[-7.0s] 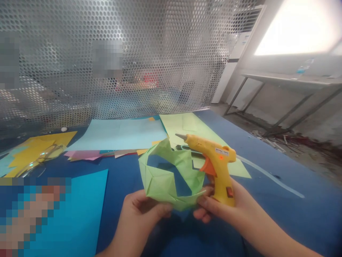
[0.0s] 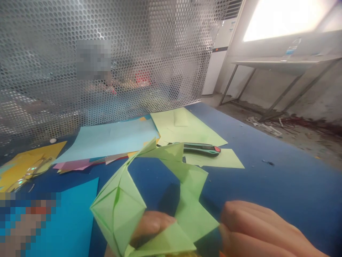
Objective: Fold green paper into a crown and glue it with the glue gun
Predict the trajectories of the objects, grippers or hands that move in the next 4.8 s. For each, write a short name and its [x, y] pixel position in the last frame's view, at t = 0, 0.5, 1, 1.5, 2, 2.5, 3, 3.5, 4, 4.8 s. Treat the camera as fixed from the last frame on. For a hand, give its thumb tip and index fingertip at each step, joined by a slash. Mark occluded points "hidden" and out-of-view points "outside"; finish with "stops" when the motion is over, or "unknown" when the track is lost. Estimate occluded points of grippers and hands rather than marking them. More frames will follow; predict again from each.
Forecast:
green paper crown: hidden hidden hidden [119, 169] [127, 178] [187, 234] [168, 250] outside outside outside
yellow hot glue gun: hidden hidden [245, 233] [231, 175] [234, 130] [223, 145] [221, 154] stops

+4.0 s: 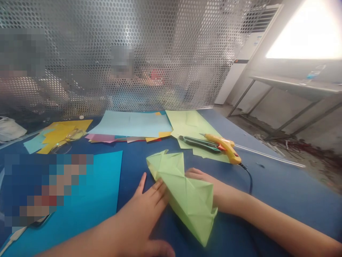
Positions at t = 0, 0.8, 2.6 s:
green paper crown: [183, 194] [183, 203] [175, 153]
yellow hot glue gun: [225, 147] [225, 147] [236, 132]
left hand: outside/[181, 186] [176, 247]/[190, 212] [171, 169]/[173, 169]

